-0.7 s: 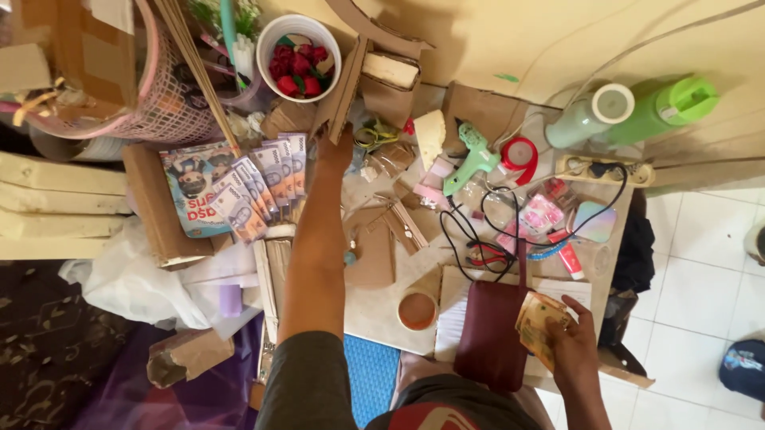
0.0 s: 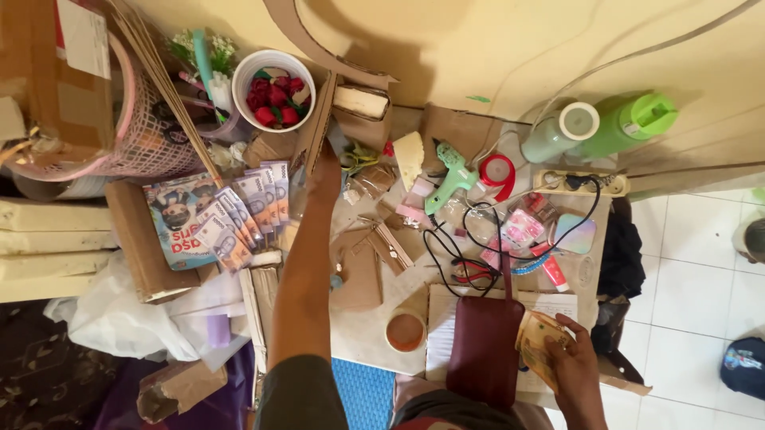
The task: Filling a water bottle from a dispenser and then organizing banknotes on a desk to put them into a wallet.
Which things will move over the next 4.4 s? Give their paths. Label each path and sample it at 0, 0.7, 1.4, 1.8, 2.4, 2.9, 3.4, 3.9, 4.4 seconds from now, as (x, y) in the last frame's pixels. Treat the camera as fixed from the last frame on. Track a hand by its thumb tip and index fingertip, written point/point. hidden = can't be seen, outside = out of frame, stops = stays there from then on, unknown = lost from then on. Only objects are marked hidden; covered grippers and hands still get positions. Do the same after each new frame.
yellow-orange banknotes: (540, 344) (531, 341) (494, 326) (444, 302) stops
pink and clear plastic packet: hidden hidden (338, 164) (406, 233) (568, 351) outside outside outside outside
left hand: (332, 161)/(324, 137) (337, 142)/(339, 130) (325, 174)/(324, 157) (398, 246)/(371, 227) (501, 339)/(502, 311) (549, 400)/(530, 363) outside outside outside
right hand: (547, 337)/(556, 315) (539, 332)/(545, 310) (501, 316)/(502, 296) (464, 297)/(467, 272) (599, 370)/(602, 365) outside outside outside outside

